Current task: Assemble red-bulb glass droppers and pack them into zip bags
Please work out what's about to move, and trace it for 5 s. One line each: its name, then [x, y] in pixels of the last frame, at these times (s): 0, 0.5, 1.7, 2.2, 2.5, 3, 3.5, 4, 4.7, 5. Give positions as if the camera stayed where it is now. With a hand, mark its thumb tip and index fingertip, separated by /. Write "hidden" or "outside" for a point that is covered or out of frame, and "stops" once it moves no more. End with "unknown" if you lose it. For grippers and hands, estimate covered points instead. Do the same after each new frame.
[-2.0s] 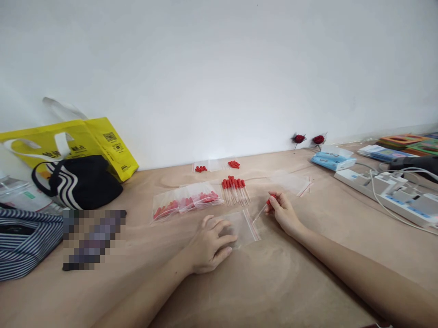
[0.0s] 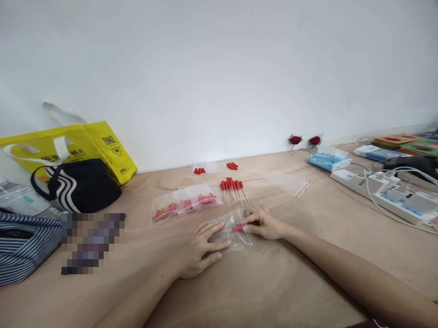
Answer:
red-bulb glass dropper: hidden [244, 192] [251, 209] [233, 222] [229, 227] stops
red-bulb glass dropper: hidden hidden hidden hidden hidden [242, 190] [256, 198] [258, 203] [236, 217] [230, 221]
left hand: [220, 255]/[232, 244] [216, 249]/[223, 234] [215, 254]/[225, 245] [216, 252]/[230, 243] stops
right hand: [243, 230]/[237, 227] [245, 192]/[247, 192] [252, 206]/[255, 205] [243, 218]/[239, 218] [242, 208]/[243, 210] [237, 191]/[241, 185] [257, 195]/[260, 182] [258, 201]/[264, 192] [240, 216]/[242, 215] [237, 216]/[235, 217]

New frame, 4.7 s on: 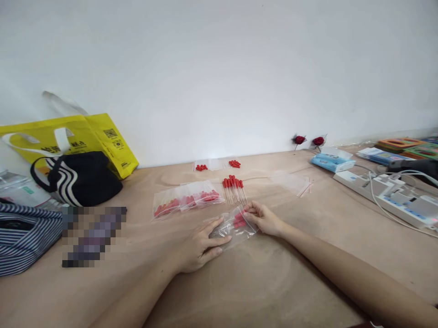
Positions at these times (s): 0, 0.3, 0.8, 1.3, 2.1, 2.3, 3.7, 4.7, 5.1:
red-bulb glass dropper: [240, 214] [234, 219] [231, 221] [231, 221] [231, 221] [231, 221] [231, 221] hidden hidden
red-bulb glass dropper: hidden hidden [243, 191] [251, 187] [258, 197] [246, 205] [230, 218] hidden hidden
red-bulb glass dropper: hidden hidden hidden hidden [244, 190] [244, 190] [251, 188] [242, 210] [230, 218]
right hand: [243, 214]/[244, 213] [239, 214]/[237, 215] [246, 193]/[246, 193] [251, 184]/[251, 177] [260, 194]/[264, 192] [249, 201]/[253, 200] [248, 188]/[248, 177] [247, 202]/[251, 204] [242, 214]/[247, 216]

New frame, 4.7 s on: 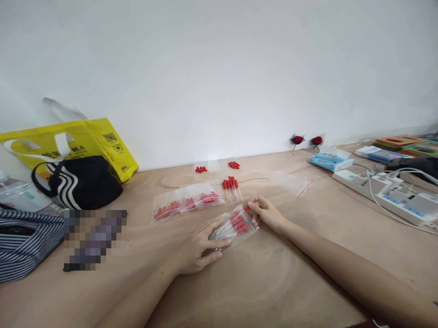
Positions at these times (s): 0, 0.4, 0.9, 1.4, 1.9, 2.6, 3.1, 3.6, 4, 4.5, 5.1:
clear zip bag: [233, 227] [234, 227] [232, 228] [233, 229] [232, 227] [237, 232] [266, 186] [248, 192] stops
clear zip bag: hidden hidden hidden hidden hidden hidden hidden hidden [288, 180] [233, 222] [235, 231]
red-bulb glass dropper: [242, 211] [230, 220] [230, 219] hidden hidden hidden hidden hidden hidden hidden hidden
left hand: [219, 254]/[232, 244] [219, 253]/[232, 244] [219, 254]/[232, 237] [220, 255]/[231, 234] [220, 255]/[231, 232] [222, 260]/[235, 238] [220, 252]/[229, 232] [219, 252]/[228, 237] [219, 253]/[227, 237] [211, 235]/[219, 217] [226, 274]/[235, 247]
right hand: [247, 203]/[251, 205] [242, 215]/[247, 217] [239, 216]/[241, 217] [246, 230]/[238, 221] [244, 229]/[238, 218] [243, 225]/[247, 223] [278, 184]/[277, 186] [260, 193]/[265, 201] [287, 186]/[288, 189] [247, 228]/[249, 232] [234, 178]/[236, 177]

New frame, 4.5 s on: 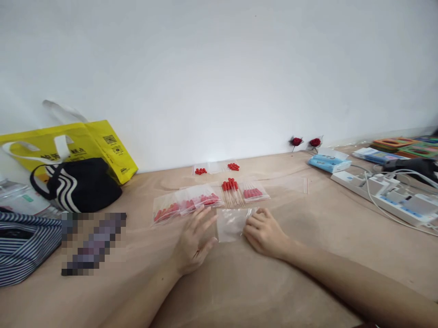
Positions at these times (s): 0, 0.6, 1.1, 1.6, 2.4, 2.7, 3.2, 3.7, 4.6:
clear zip bag: [233, 224] [236, 233] stops
red-bulb glass dropper: hidden [239, 188] [242, 184] [265, 206] [247, 223] [240, 230] [236, 228] stops
red-bulb glass dropper: hidden hidden hidden hidden hidden hidden hidden [235, 188] [262, 203]
left hand: [212, 237]/[219, 219] [228, 277]/[236, 249] [230, 282]/[239, 249] [230, 281]/[240, 248] [230, 281]/[241, 249] [230, 280]/[242, 250] [224, 277]/[234, 247] [222, 280]/[232, 247] [222, 275]/[233, 249]
right hand: [248, 230]/[250, 234] [234, 180]/[236, 178] [240, 172]/[240, 176] [272, 191]/[275, 195] [256, 222]/[257, 220] [249, 233]/[246, 228] [249, 202]/[247, 204] [227, 180]/[229, 182] [271, 189]/[272, 196]

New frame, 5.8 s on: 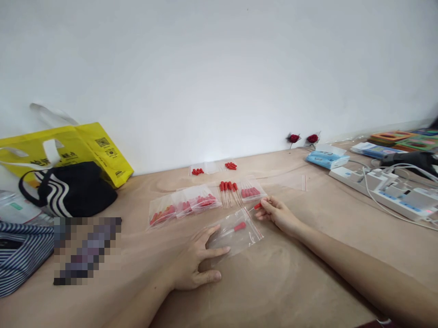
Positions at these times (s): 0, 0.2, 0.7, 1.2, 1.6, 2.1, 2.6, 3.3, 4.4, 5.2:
red-bulb glass dropper: [252, 210] [243, 217] [234, 225] [230, 227] stops
red-bulb glass dropper: hidden hidden hidden [236, 194] [236, 193] [236, 186] [262, 198] [236, 220] [234, 230] [234, 230]
red-bulb glass dropper: hidden hidden hidden hidden hidden hidden hidden hidden [235, 192] [255, 202]
right hand: [260, 201]/[262, 204] [251, 215]/[250, 213] [245, 217]/[243, 220] [245, 221]/[241, 224] [234, 187]/[235, 186] [235, 182]/[235, 181] [267, 192]/[270, 189] [243, 216]/[245, 215] [234, 191]/[235, 193] [256, 198]/[260, 196]

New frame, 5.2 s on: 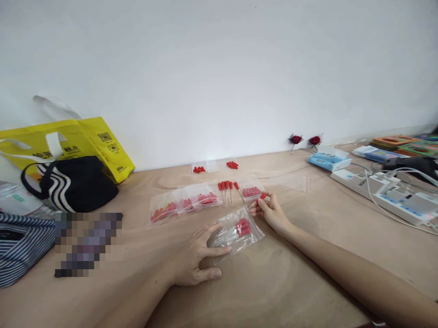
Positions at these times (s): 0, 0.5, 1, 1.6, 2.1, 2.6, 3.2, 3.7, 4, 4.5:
red-bulb glass dropper: [257, 201] [237, 222] [236, 224] [236, 224] [236, 224] hidden hidden hidden hidden hidden
red-bulb glass dropper: [239, 191] [239, 191] [239, 191] [243, 181] [264, 201] [250, 213] [237, 223] [233, 223] [232, 223] hidden
right hand: [258, 197]/[262, 195] [244, 214]/[242, 218] [246, 191]/[248, 194] [242, 179]/[242, 173] [266, 195]/[268, 188] [253, 209]/[257, 207] [245, 220]/[249, 220] [243, 218]/[244, 219] [242, 218]/[245, 220] [246, 211]/[253, 217]

